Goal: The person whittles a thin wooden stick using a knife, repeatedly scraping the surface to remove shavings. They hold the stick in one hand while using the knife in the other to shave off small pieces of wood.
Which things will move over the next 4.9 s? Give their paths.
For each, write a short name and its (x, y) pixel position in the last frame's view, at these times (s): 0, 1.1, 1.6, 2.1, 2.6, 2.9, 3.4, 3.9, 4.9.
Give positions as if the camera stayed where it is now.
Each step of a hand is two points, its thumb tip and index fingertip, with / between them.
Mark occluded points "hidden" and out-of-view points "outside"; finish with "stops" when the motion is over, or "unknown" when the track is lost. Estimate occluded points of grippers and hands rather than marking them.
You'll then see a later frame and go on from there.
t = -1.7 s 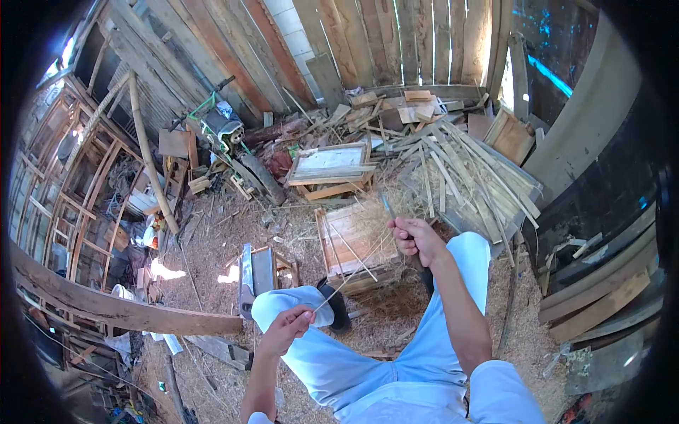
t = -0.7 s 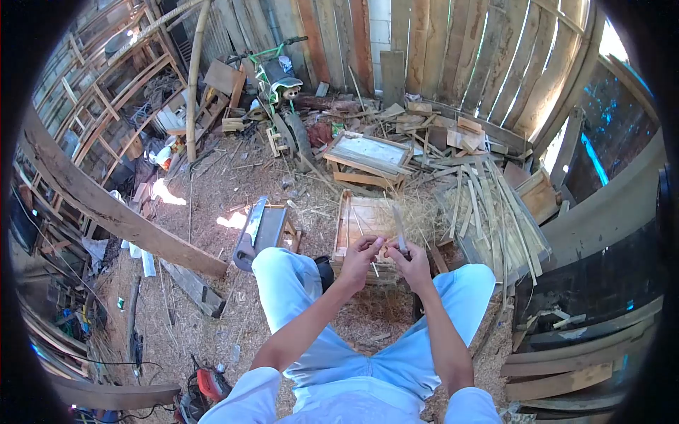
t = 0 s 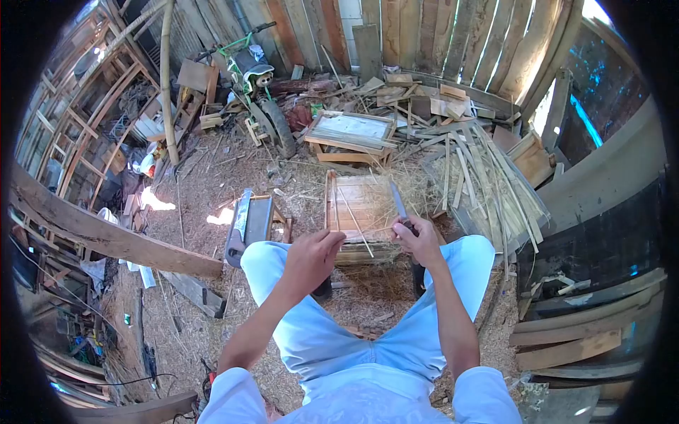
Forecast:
knife with dark handle: (402, 212) (346, 248) (399, 224) (362, 246) (434, 203) (365, 244) (359, 255) (385, 232) (430, 212)
thin wooden stick: (366, 230) (369, 224) (385, 233) (390, 235) (379, 235) (385, 232) (386, 235) (385, 231) (388, 240)
left hand: (339, 244)/(342, 235) (336, 268)/(336, 258) (347, 273)/(352, 267) (350, 266)/(357, 261) (339, 274)/(345, 270) (346, 266)/(355, 269) (352, 267)/(364, 264) (350, 266)/(357, 270) (341, 287)/(345, 296)
right hand: (397, 224)/(394, 226) (353, 255)/(335, 249) (399, 218)/(384, 212) (369, 247)/(356, 255) (438, 193)/(420, 191) (372, 246)/(355, 239) (369, 257)/(358, 265) (388, 229)/(373, 232) (433, 199)/(411, 203)

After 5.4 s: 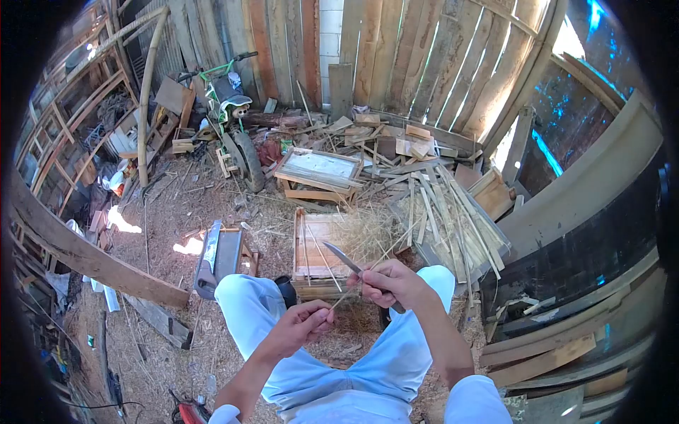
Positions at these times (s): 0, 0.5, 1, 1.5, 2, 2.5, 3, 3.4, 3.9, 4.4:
knife with dark handle: (360, 272) (421, 231) (358, 236) (345, 244) (354, 258) (435, 201) (395, 213) (366, 248) (358, 259) (359, 261)
thin wooden stick: (372, 266) (363, 272) (276, 188) (273, 190) (280, 226) (343, 232) (366, 218) (376, 232) (385, 240) (384, 242)
left hand: (329, 310)/(331, 320) (315, 314)/(317, 324) (300, 252)/(306, 247) (312, 239)/(314, 234) (210, 167)/(212, 163) (264, 249)/(267, 243) (327, 262)/(333, 255) (328, 278)/(331, 267) (334, 282)/(336, 274) (331, 285)/(334, 276)
right hand: (365, 272)/(350, 280) (424, 217)/(408, 223) (349, 247)/(353, 236) (334, 256)/(335, 254) (345, 272)/(346, 278) (420, 203)/(412, 213) (401, 219)/(389, 206) (370, 245)/(351, 247) (365, 257)/(346, 262) (367, 256)/(348, 258)

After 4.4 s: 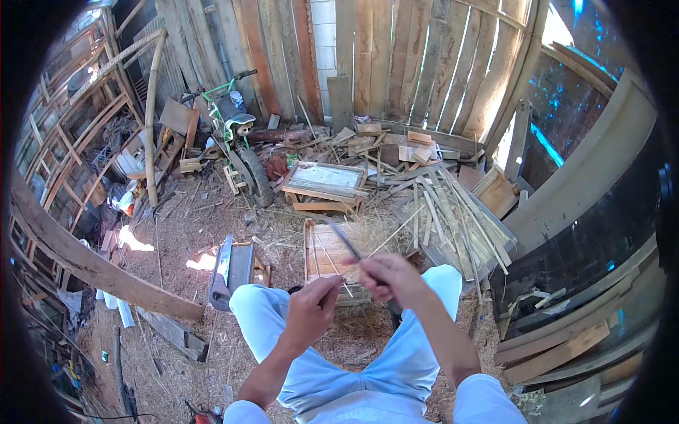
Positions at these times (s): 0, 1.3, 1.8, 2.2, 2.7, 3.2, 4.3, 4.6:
knife with dark handle: (363, 262) (383, 242) (402, 234) (348, 266) (385, 249) (390, 237) (408, 220) (401, 228)
thin wooden stick: (385, 243) (367, 241) (376, 255) (386, 242) (383, 251) (377, 251) (351, 251) (349, 239)
left hand: (338, 286)/(341, 277) (324, 283)/(325, 277) (328, 296)/(330, 289) (341, 281)/(339, 276) (339, 293)/(340, 286) (329, 296)/(330, 290) (308, 289)/(307, 284) (307, 279)/(305, 276)
right hand: (369, 256)/(353, 260) (389, 242)/(375, 238) (405, 229)/(391, 236) (352, 264)/(336, 267) (389, 243)/(376, 252) (393, 229)/(382, 238) (403, 203)/(391, 206) (401, 213)/(388, 207)

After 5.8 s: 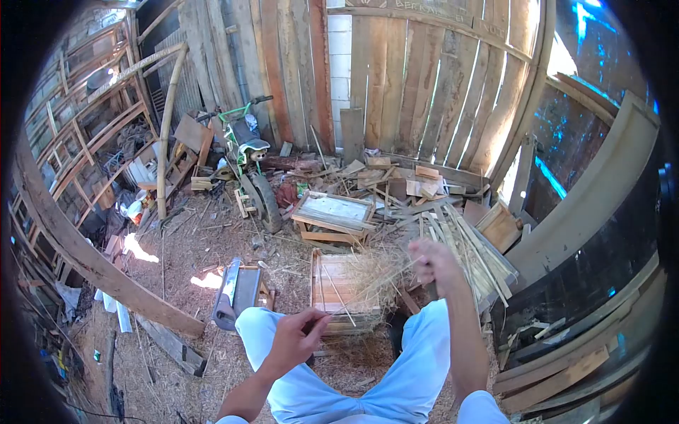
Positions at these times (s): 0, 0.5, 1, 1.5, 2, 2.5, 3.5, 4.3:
knife with dark handle: (426, 258) (346, 284) (354, 292) (360, 290) (411, 263) (340, 293) (380, 282) (376, 287)
thin wooden stick: (373, 288) (375, 264) (385, 275) (387, 277) (379, 288) (373, 262) (378, 283) (376, 285)
left hand: (326, 320)/(324, 321) (331, 301)/(330, 297) (339, 308)/(339, 303) (342, 308)/(340, 306) (330, 322)/(329, 319) (333, 305)/(331, 304) (335, 319)/(334, 322) (336, 321)/(338, 323)
right hand: (420, 242)/(411, 246) (349, 285)/(336, 287) (359, 292)/(346, 303) (370, 286)/(354, 291) (417, 255)/(403, 262) (352, 291)/(337, 292) (386, 275)/(372, 284) (379, 281)/(366, 291)

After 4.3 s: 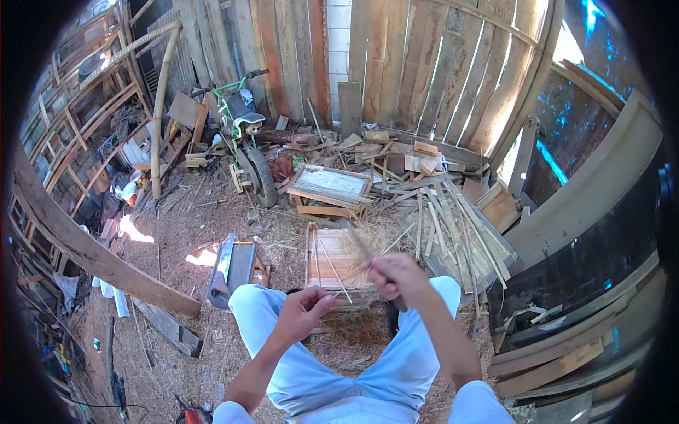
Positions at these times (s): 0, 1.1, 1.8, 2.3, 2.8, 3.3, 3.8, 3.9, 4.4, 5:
knife with dark handle: (375, 263) (358, 261) (391, 277) (406, 256) (434, 228) (358, 283) (357, 286) (370, 279) (414, 271) (439, 249)
thin wooden stick: (375, 261) (290, 215) (308, 246) (316, 243) (365, 255) (388, 251) (396, 266) (394, 266) (391, 275) (382, 280)
left hand: (332, 298)/(334, 300) (322, 241)/(323, 239) (246, 213)/(249, 212) (236, 222)/(238, 217) (306, 280)/(309, 274) (351, 286)/(352, 283) (354, 295)/(352, 292) (352, 296)/(350, 291) (343, 307)/(343, 301) (330, 311)/(328, 308)
right hand: (378, 257)/(364, 266) (351, 270)/(351, 267) (381, 277)/(375, 279) (394, 259)/(391, 264) (424, 230)/(419, 236) (368, 282)/(356, 272) (368, 287)/(349, 285) (373, 280)/(356, 279) (417, 259)/(397, 260) (444, 244)/(426, 245)

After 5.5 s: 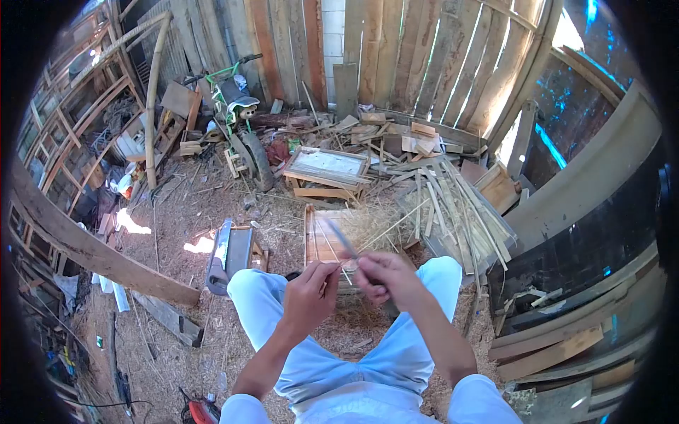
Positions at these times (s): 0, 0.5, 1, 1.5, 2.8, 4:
knife with dark handle: (356, 258) (360, 260) (394, 238) (397, 239) (424, 229) (417, 233)
thin wooden stick: (386, 231) (391, 241) (389, 242) (388, 243) (384, 257) (384, 239)
left hand: (340, 270)/(337, 267) (343, 276)/(344, 269) (340, 277)/(338, 272) (338, 281)/(337, 278) (334, 286)/(332, 284) (336, 277)/(341, 282)
right hand: (364, 260)/(347, 255) (368, 259)/(349, 259) (400, 237)/(382, 238) (400, 237)/(382, 238) (428, 222)/(413, 228) (424, 232)/(400, 217)

